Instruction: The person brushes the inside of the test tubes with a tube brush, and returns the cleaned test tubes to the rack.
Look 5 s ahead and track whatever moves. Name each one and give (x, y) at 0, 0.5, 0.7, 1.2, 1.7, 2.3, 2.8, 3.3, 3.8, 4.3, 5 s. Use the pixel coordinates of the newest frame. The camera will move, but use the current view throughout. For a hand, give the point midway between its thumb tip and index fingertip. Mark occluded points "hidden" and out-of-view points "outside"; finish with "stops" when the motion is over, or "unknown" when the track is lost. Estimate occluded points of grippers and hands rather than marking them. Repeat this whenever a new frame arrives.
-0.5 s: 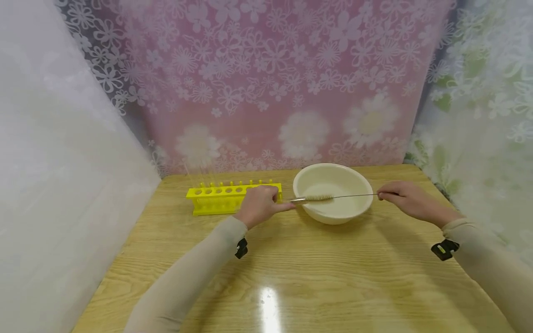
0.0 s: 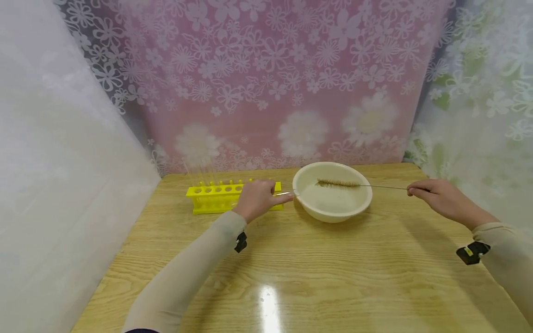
wire tube brush: (366, 186) (369, 186) (368, 186) (368, 187) (366, 188) (366, 190) (364, 188) (363, 188) (361, 187) (360, 189) (357, 192)
clear glass test tube: (272, 194) (273, 191) (276, 188) (283, 183) (286, 181) (285, 178) (268, 170) (242, 162) (222, 162) (217, 176) (217, 182)
left hand: (287, 199) (296, 195) (298, 194) (300, 192) (302, 192) (303, 189) (287, 168) (259, 154) (239, 154) (233, 164) (234, 176)
right hand: (412, 189) (413, 189) (413, 188) (412, 188) (411, 189) (410, 188) (407, 188) (405, 187) (403, 185) (401, 188) (398, 189)

